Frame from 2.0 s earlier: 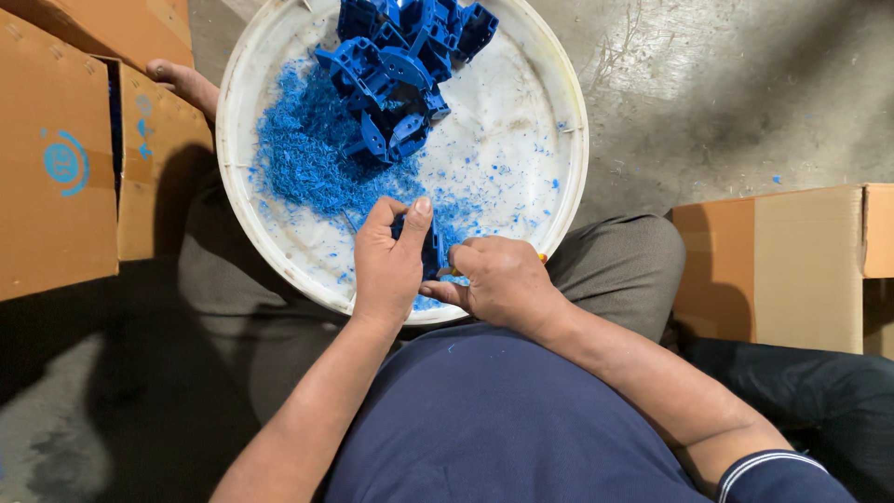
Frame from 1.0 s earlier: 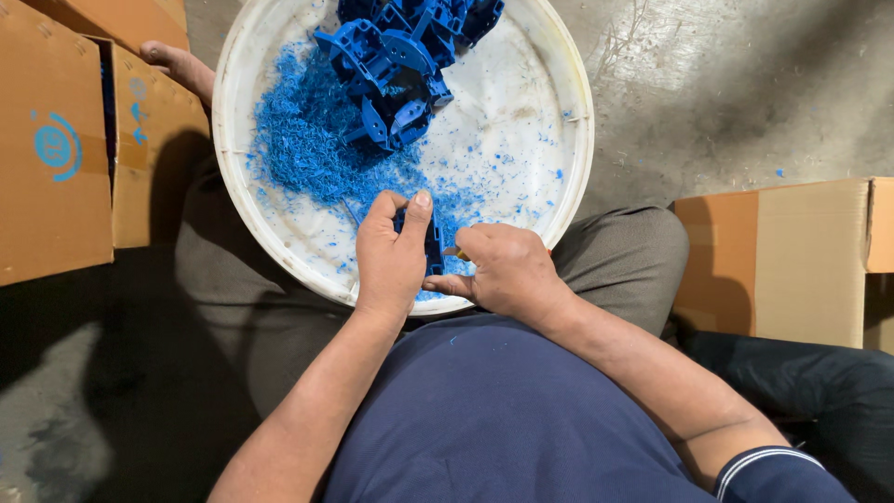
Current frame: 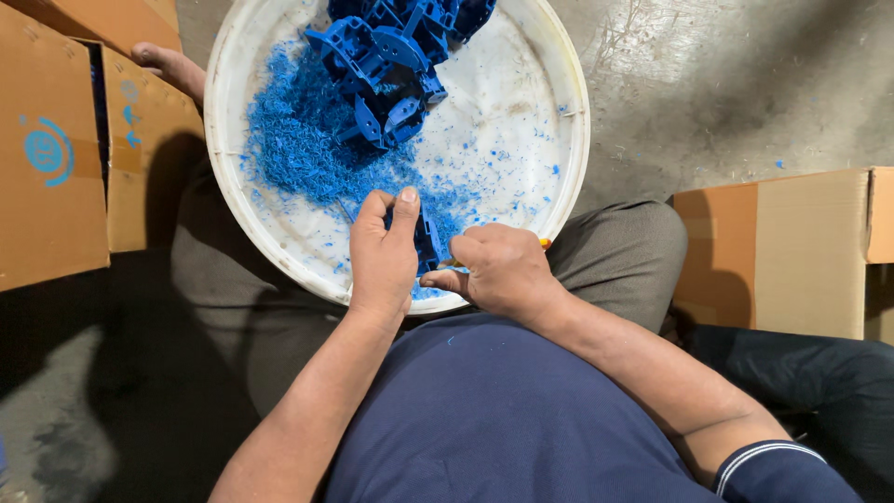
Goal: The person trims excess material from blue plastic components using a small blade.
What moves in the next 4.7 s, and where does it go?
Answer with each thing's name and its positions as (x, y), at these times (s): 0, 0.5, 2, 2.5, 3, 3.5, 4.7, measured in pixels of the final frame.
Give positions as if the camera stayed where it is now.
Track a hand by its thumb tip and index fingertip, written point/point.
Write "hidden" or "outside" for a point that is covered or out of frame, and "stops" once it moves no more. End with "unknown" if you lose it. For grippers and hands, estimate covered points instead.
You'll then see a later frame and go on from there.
yellow utility knife: (458, 261) (461, 243) hidden (459, 243) (461, 248) hidden (459, 245)
left hand: (408, 192)/(411, 221) (379, 200)/(398, 213) (409, 203)/(411, 215) (423, 204)/(419, 212) (425, 206)/(419, 215) (401, 200)/(400, 210) (409, 197)/(408, 213)
right hand: (427, 284)/(468, 265) (429, 262)/(456, 257) (447, 248)/(459, 248) (456, 248)/(477, 231) (449, 253)/(471, 235) (460, 256)/(465, 255) (429, 278)/(456, 249)

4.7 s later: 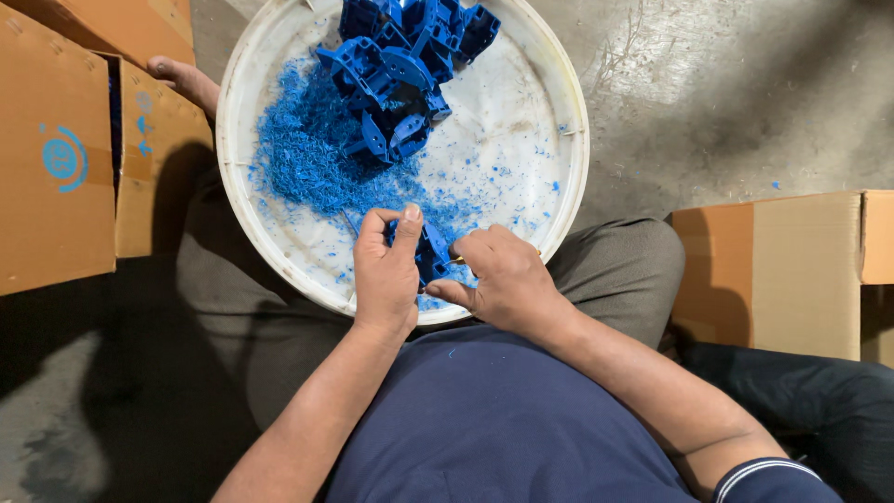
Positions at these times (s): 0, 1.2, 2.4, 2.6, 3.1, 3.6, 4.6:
blue plastic housing: (427, 250) (433, 257) (435, 242) (437, 241) (439, 249) (430, 265) (429, 278)
yellow utility knife: (461, 260) (462, 266) (482, 276) (486, 276) (490, 279) (490, 281) (464, 261)
left hand: (412, 212)/(412, 228) (414, 210)/(414, 232) (394, 204)/(413, 224) (397, 204)/(417, 221) (397, 207)/(420, 221) (391, 223)/(411, 236) (392, 255)/(411, 257)
right hand: (431, 292)/(458, 263) (437, 290)/(462, 266) (456, 291)/(467, 268) (463, 290)/(471, 269) (472, 291)/(473, 271) (464, 299)/(469, 260) (439, 275)/(443, 263)

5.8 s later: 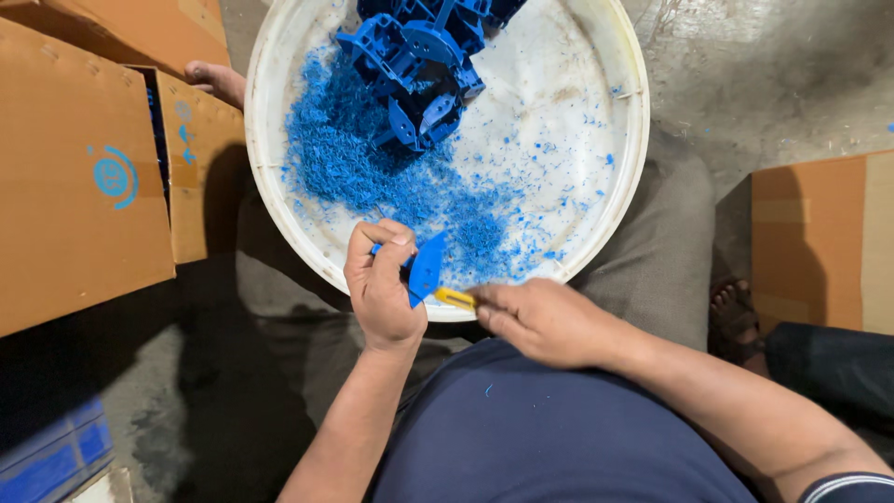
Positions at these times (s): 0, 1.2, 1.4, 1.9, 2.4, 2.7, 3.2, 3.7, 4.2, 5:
blue plastic housing: (423, 268) (423, 268) (421, 268) (416, 262) (432, 250) (420, 259) (431, 265) stops
yellow utility knife: (457, 298) (462, 281) (457, 296) (466, 282) (483, 253) (465, 267) (460, 283) (459, 277) (460, 277) (502, 237)
left hand: (402, 242)/(399, 251) (402, 243)/(398, 252) (402, 242)/(398, 251) (399, 238)/(395, 242) (408, 235)/(410, 222) (405, 232)/(398, 246) (414, 241)/(407, 253) stops
right hand: (482, 313)/(465, 294) (489, 308)/(466, 276) (492, 314)/(468, 282) (494, 309)/(475, 274) (502, 280)/(484, 234) (504, 292)/(474, 258) (493, 303)/(466, 272) (497, 304)/(464, 269) (502, 305)/(467, 270) (496, 266)/(486, 245)

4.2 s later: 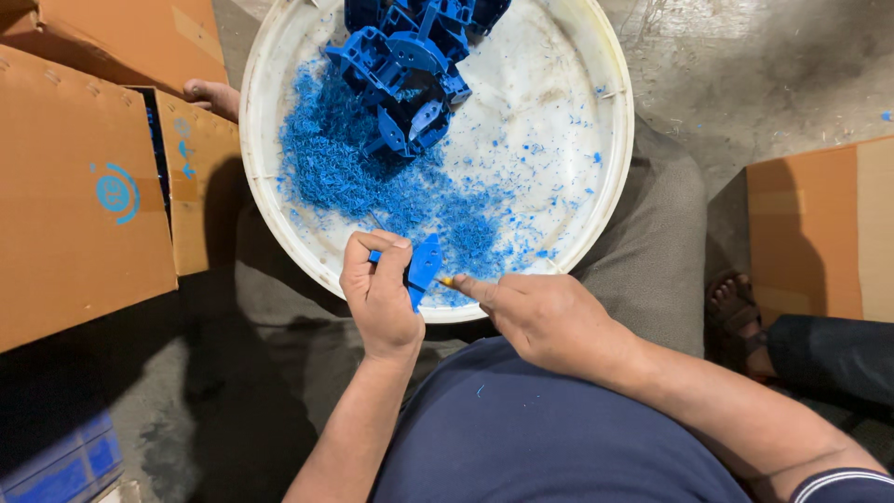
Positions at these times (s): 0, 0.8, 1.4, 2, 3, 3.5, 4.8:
blue plastic housing: (420, 268) (420, 272) (453, 270) (443, 298) (446, 295) (450, 294) (451, 304)
yellow utility knife: (450, 282) (492, 241) (490, 243) (476, 305) (474, 300) (477, 290) (488, 302)
left hand: (401, 244)/(395, 258) (398, 241)/(396, 254) (427, 274)/(444, 243) (482, 342)/(461, 275) (494, 312)/(462, 280) (503, 307)/(452, 269) (491, 328)/(467, 282)
right hand: (493, 309)/(457, 275) (486, 270)/(477, 249) (486, 269)/(487, 273) (491, 313)/(482, 288) (497, 314)/(485, 288) (500, 310)/(484, 280) (494, 314)/(496, 293)

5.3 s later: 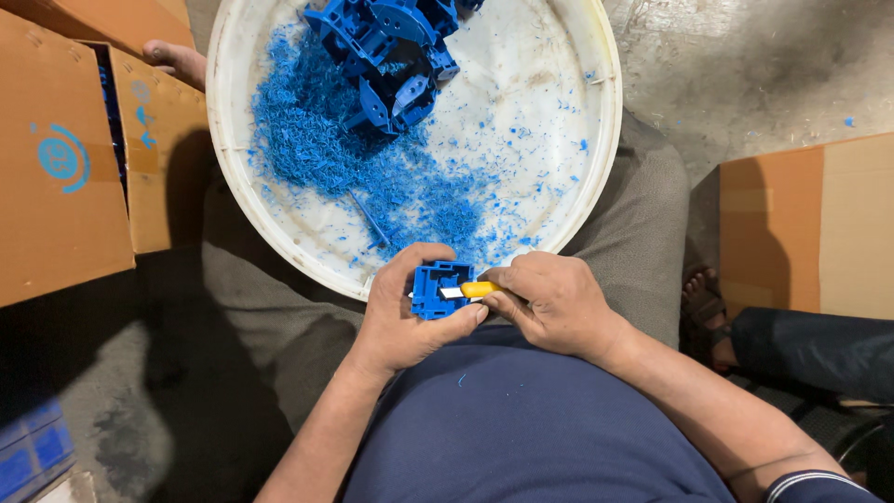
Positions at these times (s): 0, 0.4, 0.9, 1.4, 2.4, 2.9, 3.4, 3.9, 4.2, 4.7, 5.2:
yellow utility knife: (478, 289) (475, 287) (472, 276) (477, 285) (473, 289) (471, 271) (472, 275) (472, 275) (470, 275) (474, 277) (480, 282)
left hand: (480, 312)/(458, 265) (485, 308)/(458, 267) (488, 292)/(444, 259) (461, 294)/(442, 260) (462, 302)/(451, 271) (488, 288)/(448, 258) (491, 294)/(448, 255) (491, 292)/(449, 254) (491, 292)/(451, 254) (488, 291)/(452, 257) (481, 300)/(450, 262)
right hand: (486, 301)/(488, 279) (486, 301)/(486, 278) (486, 290)/(477, 268) (487, 289)/(484, 284) (485, 294)/(483, 287) (492, 282)/(473, 251) (488, 277)/(488, 284) (487, 276)/(486, 283) (484, 277)/(482, 277) (489, 281)/(488, 296) (490, 290)/(483, 269)

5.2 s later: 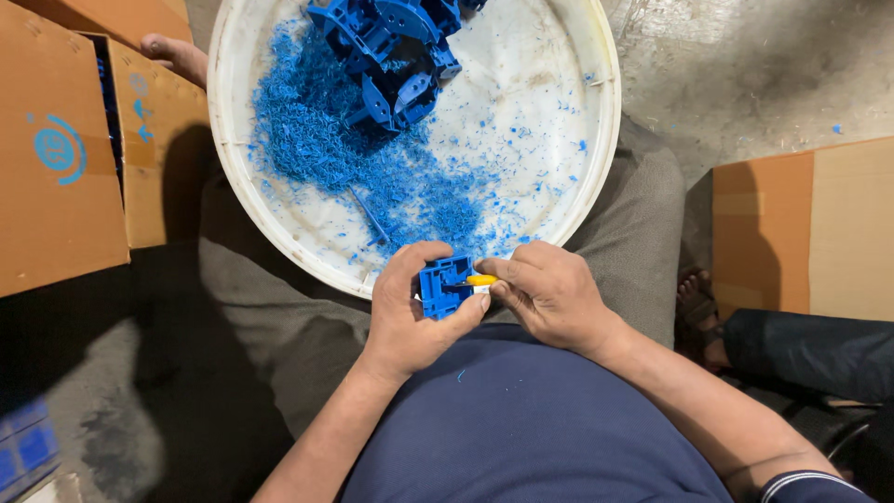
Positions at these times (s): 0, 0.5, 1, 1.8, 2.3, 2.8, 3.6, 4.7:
yellow utility knife: (481, 279) (479, 279) (479, 278) (476, 297) (484, 289) (479, 299) (481, 288) (482, 284)
left hand: (482, 298)/(451, 259) (481, 297)/(451, 259) (480, 295)/(452, 261) (475, 311)/(460, 271) (475, 312)/(455, 268) (476, 326)/(463, 278) (498, 307)/(459, 263) (498, 321)/(451, 260)
right hand: (490, 288)/(483, 266) (487, 290)/(483, 264) (490, 286)/(480, 266) (490, 309)/(482, 287) (493, 300)/(484, 275) (490, 313)/(485, 283) (495, 300)/(488, 272) (495, 292)/(486, 279)

